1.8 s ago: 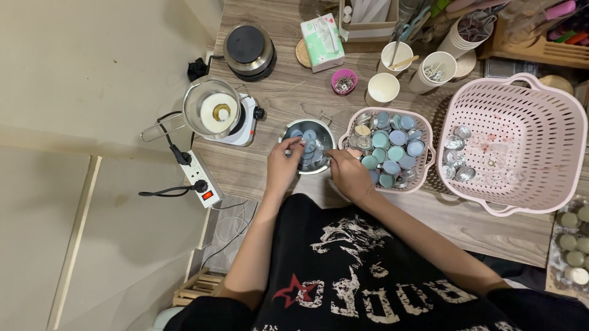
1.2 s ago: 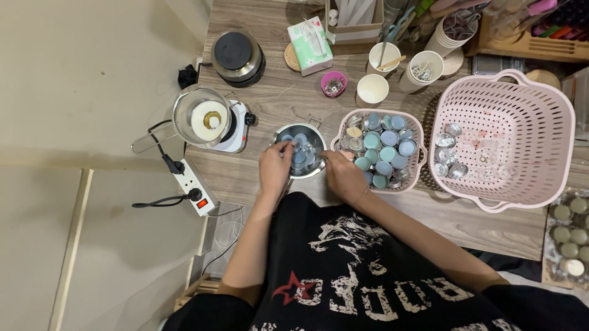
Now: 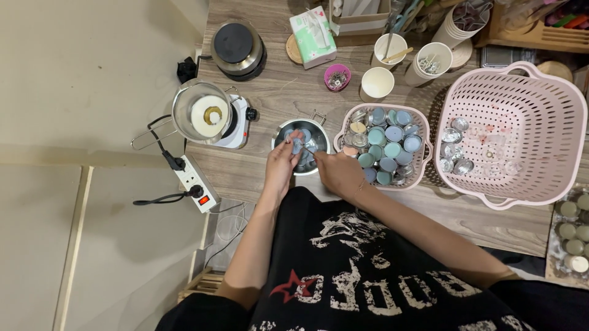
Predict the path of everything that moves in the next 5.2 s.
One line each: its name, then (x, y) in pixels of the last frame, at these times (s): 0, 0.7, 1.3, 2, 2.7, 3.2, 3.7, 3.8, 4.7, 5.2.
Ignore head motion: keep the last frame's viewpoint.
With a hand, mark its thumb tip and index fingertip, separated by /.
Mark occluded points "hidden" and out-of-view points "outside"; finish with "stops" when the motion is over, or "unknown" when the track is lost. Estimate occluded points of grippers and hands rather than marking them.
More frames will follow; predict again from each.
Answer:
left hand: (289, 139)/(299, 132) (295, 143)/(299, 135) (289, 139)/(297, 131) (297, 138)/(301, 139) (290, 136)/(295, 140) (280, 128)/(294, 152) (293, 133)/(305, 142) (289, 133)/(302, 141) (281, 132)/(291, 144) (290, 134)/(305, 142)

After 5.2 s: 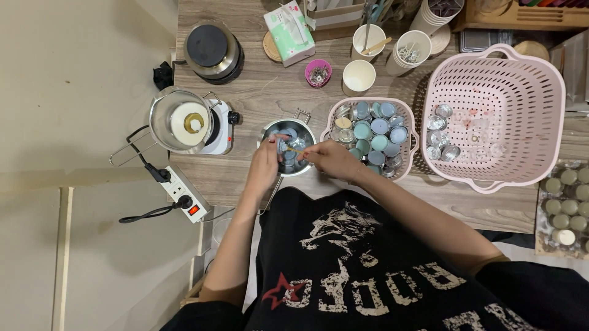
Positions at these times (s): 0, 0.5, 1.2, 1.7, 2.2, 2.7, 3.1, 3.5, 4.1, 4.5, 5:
small metal spatula: (294, 151) (291, 149) (308, 151) (306, 156) (305, 161) (300, 151) (295, 143) (304, 147) (385, 144) (389, 150) (381, 141)
blue tealight in a metal cup: (280, 145) (274, 144) (283, 137) (394, 132) (443, 129) (447, 134) stops
blue tealight in a metal cup: hidden hidden hidden hidden hidden hidden hidden hidden hidden (337, 119) (324, 125)
left hand: (270, 134)/(287, 140) (263, 134)/(278, 145) (269, 134)/(287, 129) (355, 130)/(365, 126) (288, 129)/(297, 140) (262, 149)/(263, 145) (269, 137)/(273, 133) (268, 134)/(271, 130) (336, 140)/(336, 121) (334, 125)/(337, 113) (315, 125)/(323, 125)
right hand: (306, 157)/(300, 161) (303, 156)/(295, 161) (309, 165)/(310, 142) (371, 152)/(373, 126) (435, 126)/(453, 115) (305, 162)/(297, 142) (310, 154)/(301, 143) (318, 157)/(310, 145) (396, 158)/(393, 149) (402, 162)/(398, 155) (394, 155)/(388, 145)

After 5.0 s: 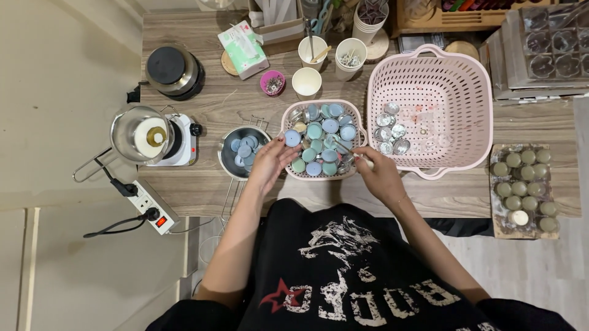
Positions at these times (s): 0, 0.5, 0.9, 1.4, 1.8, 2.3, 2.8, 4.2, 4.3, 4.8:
small metal spatula: (346, 149) (289, 151) (273, 157) (272, 161) (271, 163) (269, 162) (283, 170) (272, 165) (271, 166) (286, 169)
blue tealight in a metal cup: (292, 138) (276, 144) (262, 148) (262, 158) (260, 163) (255, 160) (244, 157) (257, 161) (258, 161) hidden
left hand: (282, 139)/(291, 138) (262, 145)/(273, 139) (250, 149)/(260, 139) (251, 157)/(263, 149) (252, 161)/(264, 153) (245, 158)/(257, 150) (233, 152)/(250, 148) (253, 156)/(261, 156) (254, 157)/(261, 158) (252, 163)/(250, 145)
right hand: (358, 161)/(353, 152) (298, 159)/(297, 157) (280, 162)/(283, 162) (279, 165)/(280, 169) (280, 167)/(282, 172) (279, 164)/(278, 167) (288, 177)/(289, 172) (281, 171)/(279, 169) (281, 172)/(278, 169) (290, 173)/(289, 169)

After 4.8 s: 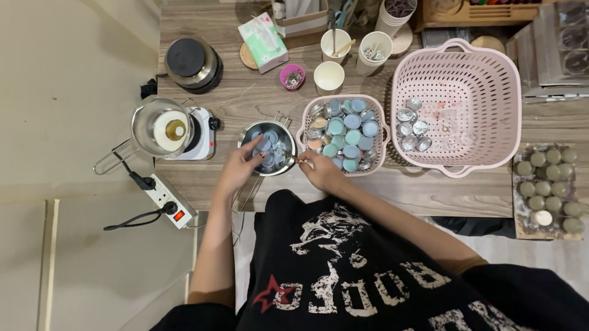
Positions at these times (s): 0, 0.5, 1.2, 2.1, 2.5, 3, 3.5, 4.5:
small metal spatula: (296, 160) hidden hidden (279, 155) (278, 157) (279, 160) (283, 157) (267, 151)
blue tealight in a metal cup: hidden hidden (305, 124) (266, 149) (267, 152) (267, 156) (265, 152) (261, 153)
left hand: (263, 154)/(260, 136) (357, 126)/(346, 116) (300, 128)/(303, 118) (253, 146)/(268, 141) (256, 150)/(269, 144) (258, 152)/(269, 146) (254, 147)/(267, 145) (257, 142)/(267, 144)
right hand: (301, 164)/(299, 160) (293, 175)/(292, 170) (295, 170)/(291, 168) (287, 160)/(287, 163) (287, 162)/(287, 163) (287, 164)/(288, 166) (291, 160)/(290, 165) (288, 157)/(271, 146)

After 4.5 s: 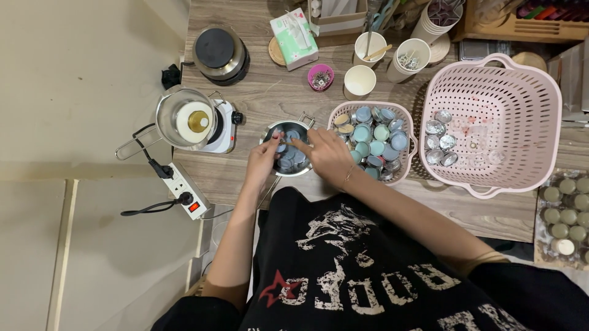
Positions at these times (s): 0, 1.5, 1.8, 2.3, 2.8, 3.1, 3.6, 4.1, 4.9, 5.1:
small metal spatula: (289, 143) hidden hidden hidden (316, 149) (317, 142) (301, 144) (303, 149) (299, 151) (299, 152)
light blue tealight in a metal cup: hidden hidden hidden (349, 115) (289, 139) (285, 138) (286, 140) (287, 141) stops
left hand: (277, 134)/(286, 137) (350, 113)/(348, 115) (391, 121)/(384, 105) (340, 117)/(341, 111) (273, 137)/(286, 135) (274, 138)/(284, 128) (275, 139)/(286, 128) (276, 138)/(288, 129) (279, 143)/(289, 134) (278, 142)/(289, 134)
right hand: (310, 151)/(293, 138) (320, 170)/(316, 159) (315, 172)/(308, 154) (323, 166)/(320, 161) (326, 153)/(323, 149) (327, 148)/(325, 145) (315, 152)/(311, 147) (311, 157)/(314, 156) (306, 159)/(310, 161) (305, 159)/(309, 160)

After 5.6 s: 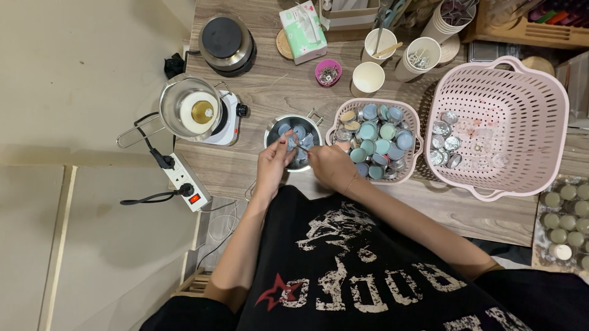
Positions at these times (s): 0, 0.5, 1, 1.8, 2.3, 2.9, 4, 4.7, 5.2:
small metal spatula: (303, 149) (307, 148) (308, 152) (313, 146) (304, 147) (308, 143) (319, 180) (319, 180) hidden
left hand: (283, 139)/(294, 132) (286, 136)/(295, 131) (288, 131)/(299, 144) (274, 135)/(293, 140) (276, 133)/(301, 144) (287, 130)/(294, 137) (279, 138)/(289, 125) (288, 144)/(293, 134) (288, 142)/(294, 134)
right hand: (311, 154)/(312, 159) (316, 154)/(315, 160) (317, 156)/(314, 162) (325, 153)/(319, 158) (319, 157)/(308, 146) (323, 147)/(312, 139) (294, 147)/(298, 146) (297, 145)/(300, 143) (294, 142)/(296, 136)

